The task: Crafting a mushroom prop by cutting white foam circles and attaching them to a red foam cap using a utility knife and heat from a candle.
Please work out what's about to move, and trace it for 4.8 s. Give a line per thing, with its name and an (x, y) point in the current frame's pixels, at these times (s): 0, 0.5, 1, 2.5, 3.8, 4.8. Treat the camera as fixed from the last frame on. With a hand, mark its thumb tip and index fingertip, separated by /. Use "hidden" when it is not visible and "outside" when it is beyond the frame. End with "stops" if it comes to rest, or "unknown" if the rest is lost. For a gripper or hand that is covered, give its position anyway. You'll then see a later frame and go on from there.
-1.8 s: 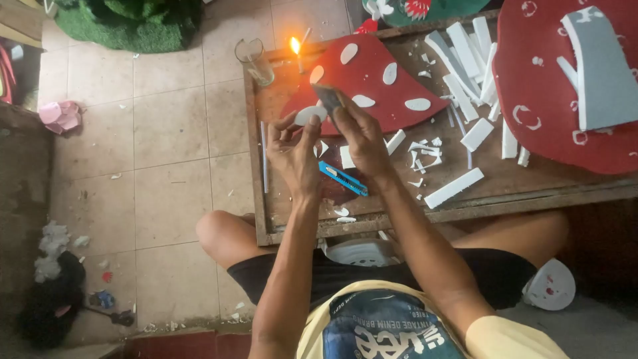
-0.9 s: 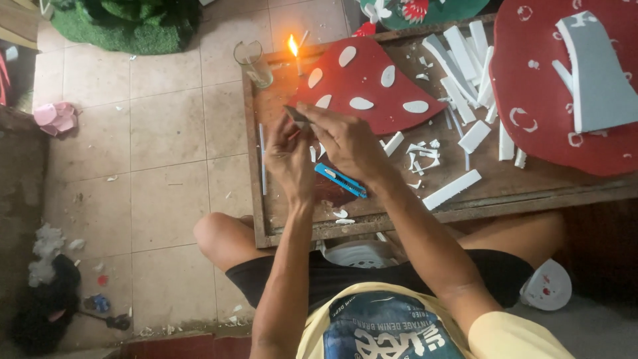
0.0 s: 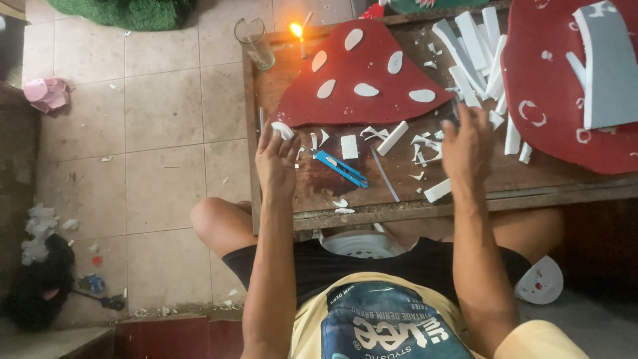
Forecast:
dark sandpaper piece: (455, 112) (453, 138) stops
blue utility knife: (341, 169) (340, 165) (353, 163) (327, 133) (315, 159) (315, 162)
white foam oval: (283, 131) (260, 150) (264, 155) (303, 136) (299, 141) (299, 143)
small white foam rectangle: (349, 147) (349, 147) (350, 145) (364, 159) stops
left hand: (276, 134)/(270, 121) (257, 148)/(245, 137) (266, 158)/(255, 143) (311, 141)/(301, 132) (302, 148)/(297, 138) (301, 147)/(295, 137)
right hand: (446, 124)/(456, 107) (342, 176)/(345, 163) (352, 176)/(359, 164) (316, 148)/(317, 138) (318, 172)/(316, 151) (318, 177)/(316, 155)

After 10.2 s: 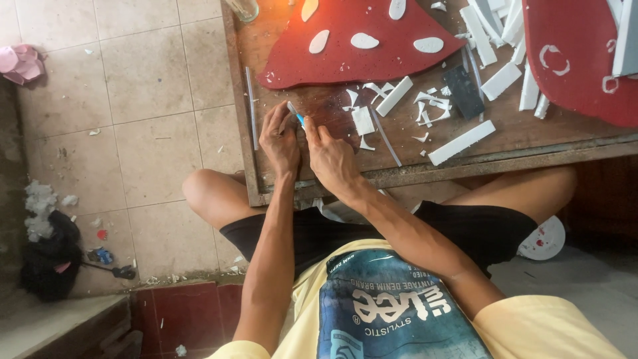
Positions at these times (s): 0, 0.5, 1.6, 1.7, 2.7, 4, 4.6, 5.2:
blue utility knife: (303, 123) (304, 125) (305, 126) (306, 127) (315, 135) (303, 122) stops
right hand: (314, 139)/(307, 119) (319, 146)/(310, 122) (320, 149)/(309, 123) (323, 150)/(312, 123) (326, 153)/(319, 132) (316, 144)/(308, 120) (318, 145)/(306, 118) (317, 141)/(306, 115)

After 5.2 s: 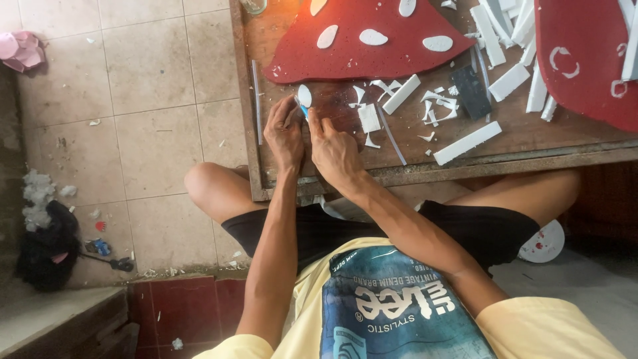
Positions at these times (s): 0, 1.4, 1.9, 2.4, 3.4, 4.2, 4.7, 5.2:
blue utility knife: (307, 115) (313, 118) (313, 116) (316, 118) (314, 119) (313, 118) (315, 120) (326, 119)
white foam oval: (297, 101) (300, 109) (302, 110) (302, 111) (302, 111) (301, 110) (304, 114) (306, 94)
left hand: (302, 111)/(294, 95) (292, 106)/(289, 104) (296, 109)/(296, 106) (303, 108)/(308, 104) (304, 108)/(304, 105) (304, 109)/(301, 108) (310, 114)/(303, 110) (295, 97)/(288, 89)
right hand: (323, 137)/(312, 110) (326, 130)/(318, 114) (325, 129)/(317, 114) (332, 131)/(322, 109) (331, 126)/(320, 108) (331, 129)/(320, 107) (331, 129)/(320, 106) (324, 128)/(319, 108)

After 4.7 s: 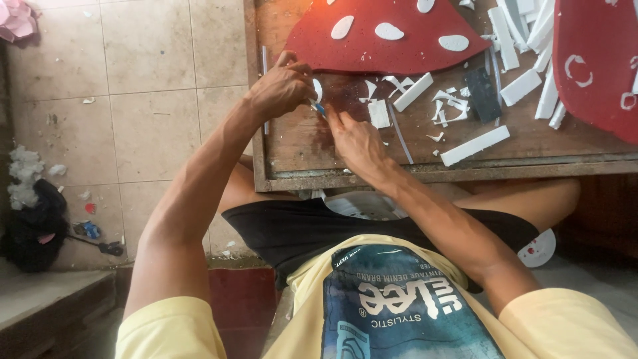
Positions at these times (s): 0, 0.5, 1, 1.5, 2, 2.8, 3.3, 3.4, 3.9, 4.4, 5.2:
blue utility knife: (322, 111) (336, 109) (309, 115) (308, 118) (309, 118) (323, 126) (347, 123) (347, 122) (322, 98) (345, 96) (317, 75)
white foam oval: (311, 104) (317, 81) (291, 98) (289, 97) (289, 96) (288, 97) (291, 101) (289, 101) (309, 121) (337, 120) (334, 121)
left hand: (318, 105)/(310, 100) (304, 86)/(298, 77) (296, 104)/(285, 94) (296, 103)/(286, 93) (296, 101)/(286, 93) (293, 99)/(283, 92) (288, 104)/(282, 96) (287, 106)/(280, 99) (305, 132)/(305, 130) (316, 101)/(307, 80) (314, 105)/(309, 97)
right hand: (338, 122)/(328, 97) (334, 118)/(330, 98) (318, 130)/(310, 111) (318, 136)/(312, 116) (319, 134)/(312, 116) (332, 141)/(326, 123) (347, 135)/(348, 121) (347, 132)/(347, 123) (309, 114)/(322, 106) (339, 114)/(349, 101) (317, 100)/(320, 77)

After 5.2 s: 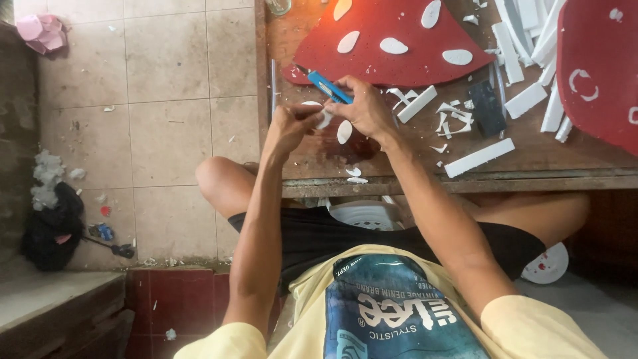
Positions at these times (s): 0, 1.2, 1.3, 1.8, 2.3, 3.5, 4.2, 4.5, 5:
blue utility knife: (328, 88) (333, 108) (331, 106) (330, 104) (329, 101) (327, 101) (326, 105) (324, 105) (324, 99)
thin white foam oval slice: (312, 106) (315, 96) (315, 95) (311, 90) (312, 92) (309, 90) (306, 86) stops
left hand: (324, 117)/(320, 109) (313, 98)/(312, 97) (313, 98)/(312, 96) (311, 92)/(309, 90) (311, 90)/(309, 89) (310, 86)/(308, 85) (305, 78)/(303, 78) stops
right hand: (327, 112)/(331, 89) (343, 119)/(335, 102) (341, 119)/(332, 100) (335, 119)/(332, 100) (336, 115)/(331, 96) (333, 115)/(331, 95) (334, 122)/(332, 100) (332, 126)/(331, 104) (333, 123)/(331, 98)

